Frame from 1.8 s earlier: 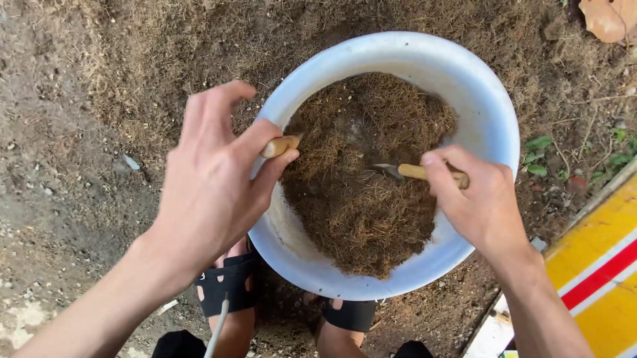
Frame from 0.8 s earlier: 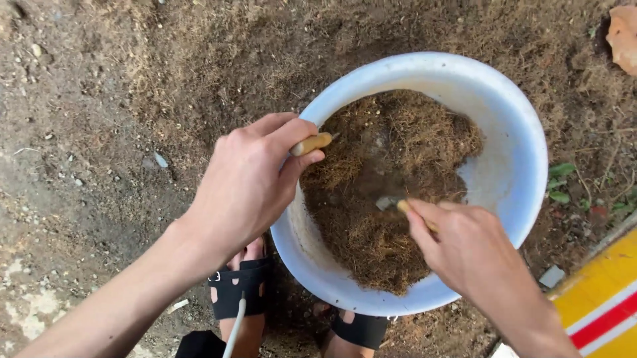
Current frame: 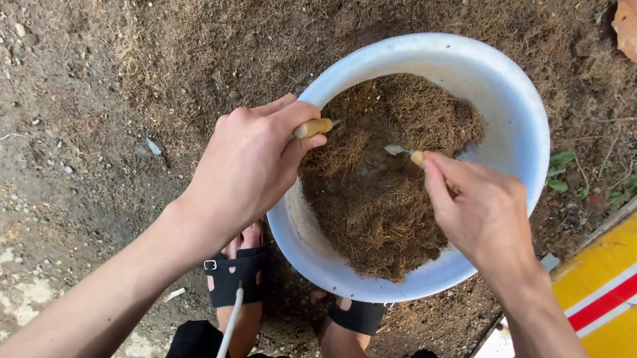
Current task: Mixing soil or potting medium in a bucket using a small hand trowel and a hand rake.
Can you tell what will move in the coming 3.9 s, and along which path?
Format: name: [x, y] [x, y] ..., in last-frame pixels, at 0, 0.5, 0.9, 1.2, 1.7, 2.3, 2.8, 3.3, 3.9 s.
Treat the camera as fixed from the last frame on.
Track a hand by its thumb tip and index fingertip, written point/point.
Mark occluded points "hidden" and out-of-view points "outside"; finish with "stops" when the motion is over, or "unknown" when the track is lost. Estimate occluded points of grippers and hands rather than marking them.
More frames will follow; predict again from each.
small hand trowel with wooden handle: [418, 158] [429, 178] [420, 178] [426, 189] [435, 178] [377, 183] [382, 184] [386, 192] [401, 185]
small hand rake with wooden handle: [316, 127] [358, 162] [365, 145] [370, 142] [342, 159] [320, 124] stops
left hand: [324, 133]/[319, 130] [344, 168]/[358, 178] [372, 153]/[361, 165] [375, 147]/[362, 155] [353, 178]/[345, 194] [330, 132]/[316, 122] [326, 134]/[311, 119] [326, 132]/[314, 131] [324, 132]/[313, 128]
right hand: [425, 170]/[421, 155] [435, 196]/[432, 174] [426, 194]/[422, 173] [434, 202]/[429, 184] [454, 187]/[442, 177] [387, 197]/[380, 177] [393, 202]/[382, 183] [394, 209]/[383, 192] [413, 201]/[407, 180]

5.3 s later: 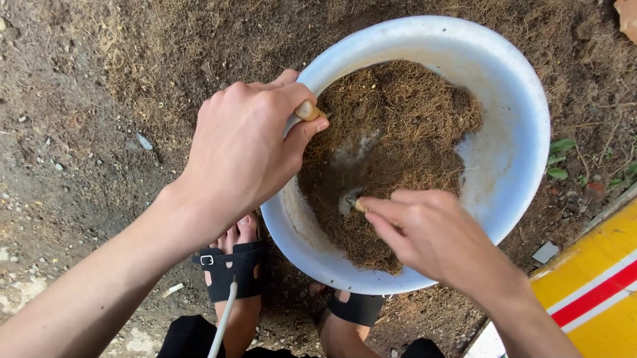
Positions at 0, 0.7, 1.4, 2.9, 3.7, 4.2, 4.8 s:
small hand trowel with wooden handle: [358, 205] [346, 177] [347, 172] [399, 134] [402, 139] [373, 163] [371, 163]
small hand rake with wooden handle: [311, 111] [312, 106] [312, 106] [320, 103] [317, 105] [320, 105] [306, 135]
left hand: [320, 120]/[304, 124] [325, 115]/[301, 115] [324, 117]/[307, 114] [330, 115]/[325, 101] [325, 114]/[322, 107] [327, 117]/[321, 109] [320, 149]/[293, 140]
right hand: [368, 218]/[356, 207] [364, 190]/[349, 171] [358, 176]/[343, 172] [410, 150]/[408, 130] [416, 151]/[413, 135] [388, 166]/[377, 162] [383, 169]/[381, 172]

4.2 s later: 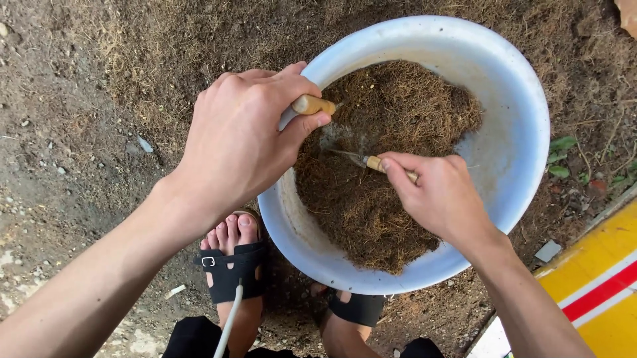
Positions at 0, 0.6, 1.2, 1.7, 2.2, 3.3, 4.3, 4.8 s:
small hand trowel with wooden handle: [372, 162] [370, 162] [373, 163] [368, 161] [370, 165] [376, 167] [392, 161] [416, 160]
small hand rake with wooden handle: [317, 105] [304, 135] [305, 163] hidden hidden [298, 172] [308, 164] [304, 150]
left hand: [324, 118]/[319, 109] [318, 150]/[291, 140] [275, 163]/[279, 150] [297, 177]/[293, 180] [316, 195]/[312, 191] [259, 193]/[265, 206] [285, 163]/[283, 186] [277, 148]/[294, 157]
right hand: [387, 165]/[376, 161] [382, 169]/[380, 172] [379, 166]/[384, 174] [372, 166]/[377, 168] [374, 171]/[378, 166] [401, 174]/[398, 191] [403, 173]/[399, 156] [424, 175]/[424, 159]

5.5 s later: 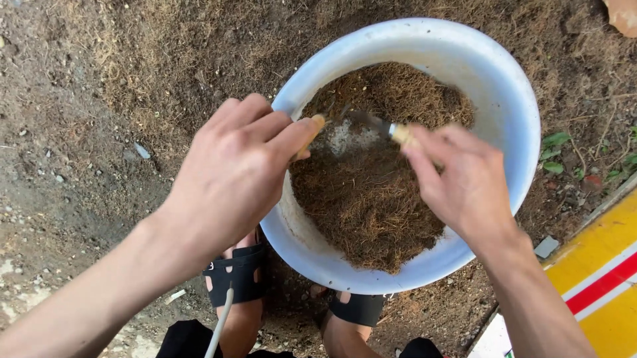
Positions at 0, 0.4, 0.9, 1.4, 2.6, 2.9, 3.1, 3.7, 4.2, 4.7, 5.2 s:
small hand trowel with wooden handle: [396, 131] [389, 121] [387, 157] [390, 131] [409, 145] [391, 161] [408, 147] [392, 183] [414, 167] [477, 141] [445, 153]
small hand rake with wooden handle: [313, 127] [302, 168] [310, 131] [309, 175] [312, 163] [313, 163] [308, 177] [326, 169] [335, 192] [336, 184] [339, 172]
left hand: [287, 137]/[313, 116] [296, 173]/[288, 189] [286, 144]/[305, 131] [291, 182]/[292, 193] [307, 165]/[302, 168] [303, 166]/[298, 175] [281, 175]/[285, 194] [307, 181]/[333, 162] [321, 210]/[339, 181] [330, 198]/[345, 173] [329, 186]/[349, 163]
right hand: [406, 147]/[403, 129] [399, 141]/[397, 119] [396, 172]/[389, 154] [398, 147]/[396, 130] [417, 163]/[419, 143] [402, 177]/[397, 154] [417, 164]/[416, 148] [402, 202]/[392, 183] [442, 195]/[425, 163] [480, 167]/[479, 146] [451, 177]/[449, 157]

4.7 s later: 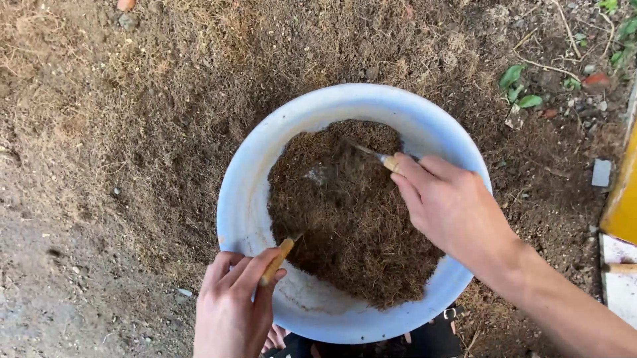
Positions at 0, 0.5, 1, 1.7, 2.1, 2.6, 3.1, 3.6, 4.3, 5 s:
small hand trowel with wooden handle: [386, 160] [372, 179] [361, 194] [363, 193] [367, 190] [370, 179] [370, 177] [370, 166] [348, 166] [345, 158]
small hand rake with wooden handle: [281, 254] [278, 243] [297, 212] [301, 210] [290, 206] [298, 204] [308, 209] [305, 215] [270, 186] [289, 210]
left hand: [281, 268]/[284, 241] [274, 259]/[282, 232] [273, 238]/[296, 209] [318, 243]/[308, 215] [284, 236]/[282, 203] [285, 238]/[288, 209] [264, 258]/[300, 219] [270, 268]/[295, 217] [243, 229]/[258, 198] [244, 257]/[286, 205]
right hand: [401, 181]/[391, 162] [387, 198]/[379, 180] [375, 209]/[369, 190] [373, 209]/[368, 189] [376, 202]/[371, 187] [383, 190]/[376, 173] [383, 190]/[376, 170] [386, 184]/[379, 164] [362, 180]/[353, 164] [356, 174]/[343, 156]

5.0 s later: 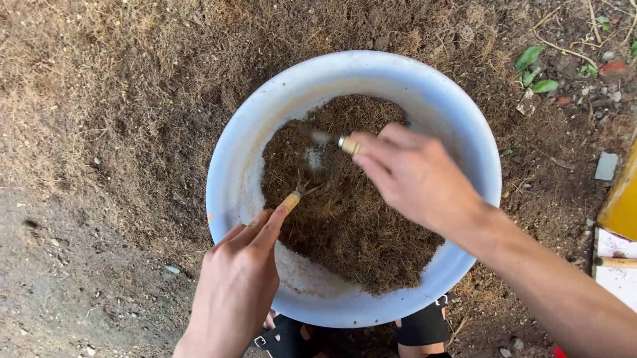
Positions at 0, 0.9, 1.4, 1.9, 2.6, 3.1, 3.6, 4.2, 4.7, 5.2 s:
small hand trowel with wooden handle: [346, 144] [352, 171] [364, 143] [358, 145] [372, 138] [363, 152] [355, 171] [351, 190] [351, 210] [357, 209]
small hand rake with wooden handle: [291, 202] [275, 199] [275, 194] [289, 164] [288, 166] [268, 175] [268, 179] [267, 179] [268, 196] [268, 199]
left hand: [248, 253]/[287, 197] [234, 253]/[272, 191] [244, 233]/[276, 187] [243, 215]/[287, 157] [252, 215]/[277, 167] [238, 212]/[254, 178] [236, 224]/[252, 181] [233, 221]/[256, 179] [234, 246]/[260, 196] [233, 252]/[263, 195]
right hand: [359, 160]/[344, 141] [366, 182]/[353, 178] [378, 152]/[368, 141] [371, 153]/[363, 147] [379, 149]/[379, 135] [374, 164]/[369, 153] [372, 177]/[365, 181] [365, 207]/[357, 193] [433, 217]/[357, 224] [429, 224]/[363, 224]

